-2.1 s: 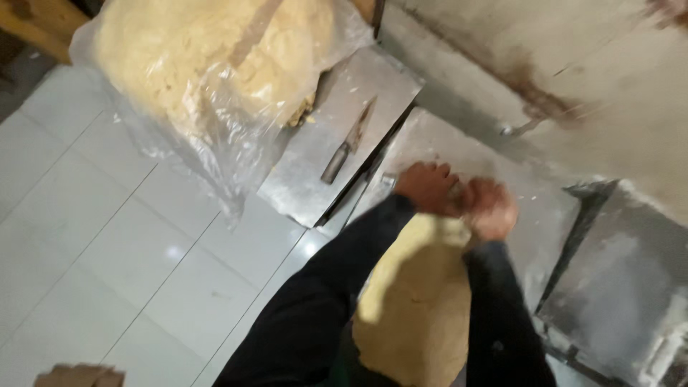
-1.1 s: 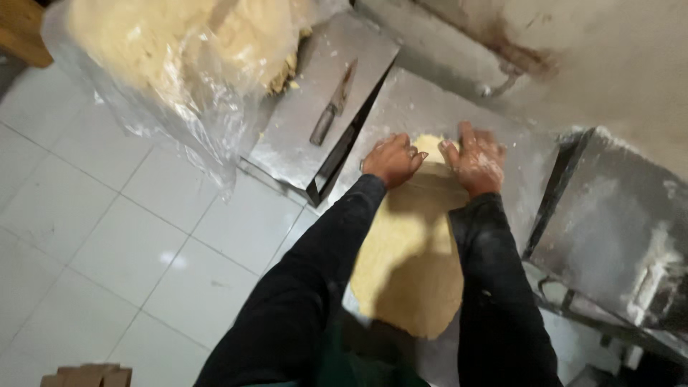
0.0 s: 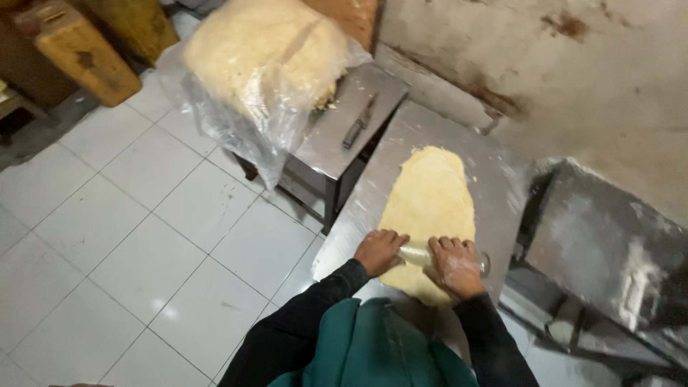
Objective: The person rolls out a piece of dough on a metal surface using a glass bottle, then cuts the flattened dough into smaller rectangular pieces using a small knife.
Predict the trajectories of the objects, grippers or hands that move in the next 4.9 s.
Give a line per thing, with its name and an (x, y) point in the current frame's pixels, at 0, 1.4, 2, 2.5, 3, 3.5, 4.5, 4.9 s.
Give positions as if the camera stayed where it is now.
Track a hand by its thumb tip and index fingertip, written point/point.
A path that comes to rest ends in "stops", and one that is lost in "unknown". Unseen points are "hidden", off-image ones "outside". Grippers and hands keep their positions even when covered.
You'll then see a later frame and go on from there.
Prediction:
clear glass bottle: (421, 255) (337, 119) (333, 112) stops
small knife: (361, 120) (361, 120) (361, 120) (362, 123) (485, 211) (439, 237) (417, 223) (425, 221)
left hand: (402, 263)/(407, 239) (346, 95)/(348, 86) (333, 58)/(334, 40) (320, 203)/(326, 201) (395, 255)/(389, 225) (390, 241)/(377, 223) (393, 234)/(380, 216) (392, 226)/(376, 208)
right hand: (423, 271)/(430, 244) (394, 241)/(398, 234) (357, 151)/(353, 138) (365, 145)/(366, 135) (487, 238)/(486, 234) (446, 250)/(451, 249) (433, 237)/(436, 231) (438, 233)/(441, 230)

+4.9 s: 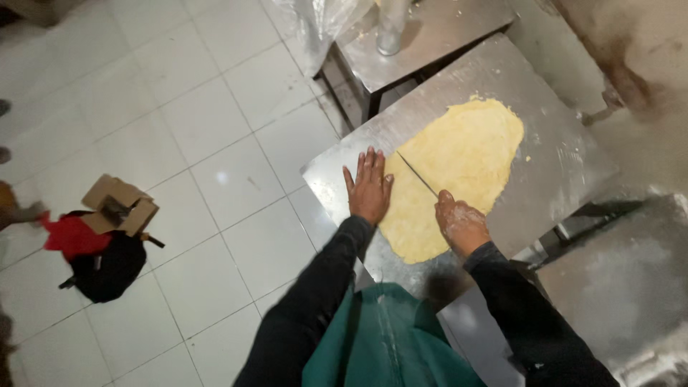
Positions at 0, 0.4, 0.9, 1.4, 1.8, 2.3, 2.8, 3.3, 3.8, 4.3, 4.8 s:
small knife: (427, 187) (439, 207) (460, 225) (468, 232) (470, 237) (496, 250) (476, 158) (476, 154) (468, 145) (479, 161) (488, 168)
left hand: (392, 178)/(383, 154) (417, 213)/(400, 191) (418, 208)/(401, 187) (418, 208)/(402, 187) (416, 207)/(401, 185) (421, 209)/(405, 186) (448, 211)/(421, 185) (453, 216)/(423, 189) (455, 216)/(425, 188) (455, 219)/(426, 190) (451, 217)/(421, 189)
right hand: (438, 206)/(445, 205) (441, 214)/(440, 200) (457, 216)/(466, 210) (467, 230)/(474, 223) (471, 232)/(479, 226) (499, 241)/(504, 230) (465, 163)/(472, 157) (466, 163)/(474, 157) (467, 156)/(476, 150) (476, 171)/(484, 166) (482, 177)/(492, 173)

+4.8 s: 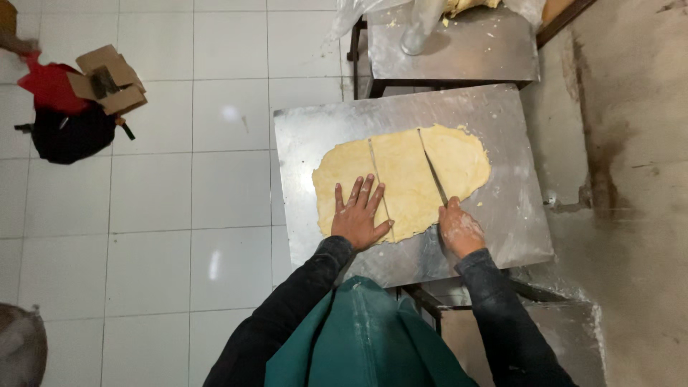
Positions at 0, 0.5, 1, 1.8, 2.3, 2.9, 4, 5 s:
small knife: (441, 190) (443, 200) (447, 209) (463, 239) (420, 156) (442, 66) (454, 11) (454, 11)
left hand: (391, 222)/(381, 183) (390, 218)/(379, 180) (390, 217)/(380, 179) (390, 221)/(382, 182) (344, 208)/(340, 175) (256, 174)/(263, 162) (352, 151)/(369, 135) (351, 168)/(363, 156)
right hand: (442, 208)/(452, 211) (445, 218)/(454, 218) (448, 225)/(458, 227) (469, 259)/(478, 255) (430, 187)/(442, 185) (437, 95)/(453, 86) (400, 219)/(409, 228) (348, 213)/(363, 227)

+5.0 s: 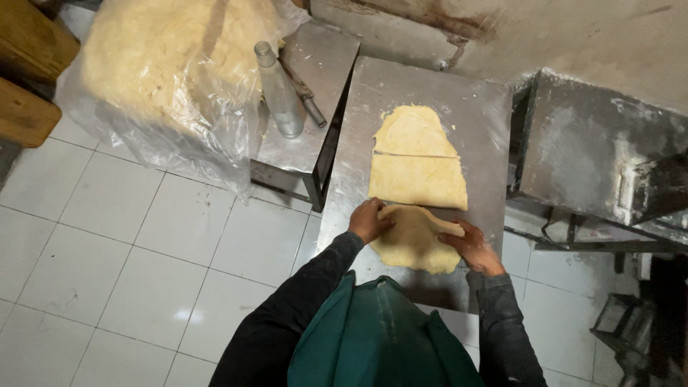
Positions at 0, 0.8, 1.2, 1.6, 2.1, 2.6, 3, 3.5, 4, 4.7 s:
clear glass bottle: (279, 95) (279, 95) (279, 95) (279, 95) (279, 95) (268, 120) (376, 210) (388, 232) (431, 235) (430, 231)
rounded flat dough piece: (416, 239) (441, 232) (415, 250) (419, 246) (424, 228) stops
left hand: (393, 222)/(381, 208) (399, 232)/(402, 216) (377, 275)/(389, 265) (386, 274)/(396, 247) (353, 249)/(356, 231) (241, 207)/(233, 192) (357, 204)/(366, 189) (377, 226)/(394, 217) (452, 212)/(449, 207) (443, 223)/(440, 216)
right hand: (441, 236)/(449, 226) (471, 246)/(472, 230) (461, 287)/(446, 268) (454, 283)/(447, 263) (313, 134)/(332, 104) (262, 149)/(288, 109) (365, 228)/(394, 212) (392, 257)/(404, 257) (467, 249)/(479, 258) (439, 262)/(450, 268)

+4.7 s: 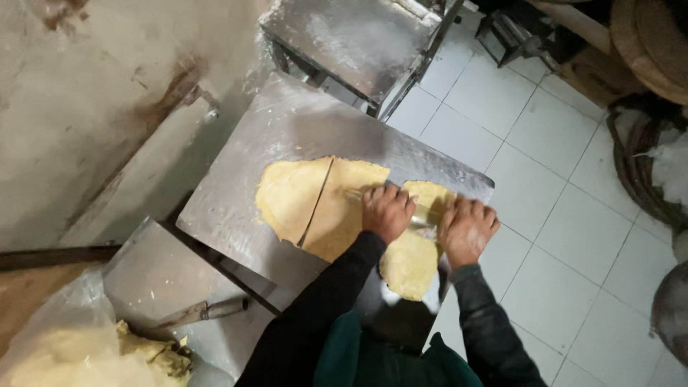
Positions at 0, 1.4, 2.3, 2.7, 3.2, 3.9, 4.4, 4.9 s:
clear glass bottle: (421, 215) (446, 183) (421, 236) (409, 242) (412, 259) (407, 260) (420, 224) (410, 251)
left hand: (417, 199)/(407, 197) (444, 150)/(430, 153) (413, 227)/(405, 223) (399, 258)/(403, 223) (401, 288)/(399, 250) (393, 250)/(390, 243) (420, 197)/(409, 198) (412, 274)/(409, 238)
right hand: (450, 212)/(459, 203) (468, 160)/(480, 156) (441, 218)/(458, 197) (429, 243)/(437, 238) (436, 263)/(441, 258) (431, 284)/(441, 268) (445, 221)/(442, 207) (424, 273)/(435, 249)

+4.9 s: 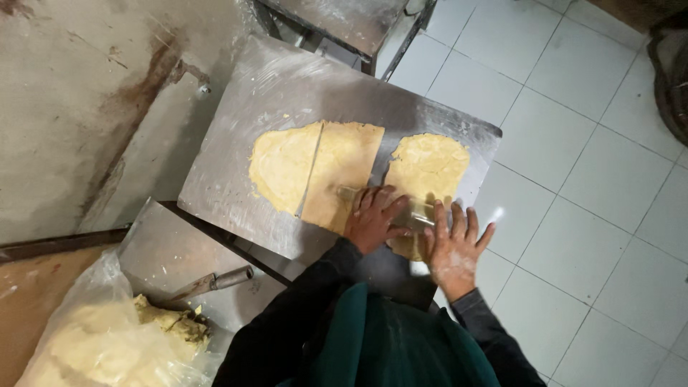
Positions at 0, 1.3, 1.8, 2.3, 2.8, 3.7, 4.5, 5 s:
clear glass bottle: (411, 211) (287, 334) outside (359, 210) (348, 251) (310, 234) (310, 234) (349, 210)
left hand: (411, 232)/(406, 196) (394, 222)/(395, 196) (272, 175)/(242, 159) (329, 197)/(306, 191) (333, 189)/(310, 190) (334, 196)/(322, 190) (335, 218)/(333, 202) (341, 223)/(340, 209)
right hand: (424, 231)/(434, 205) (422, 225)/(424, 191) (339, 223)/(350, 187) (433, 168)/(460, 161) (414, 189)/(455, 155) (352, 145)/(351, 125) (364, 136)/(340, 135) (396, 187)/(421, 141)

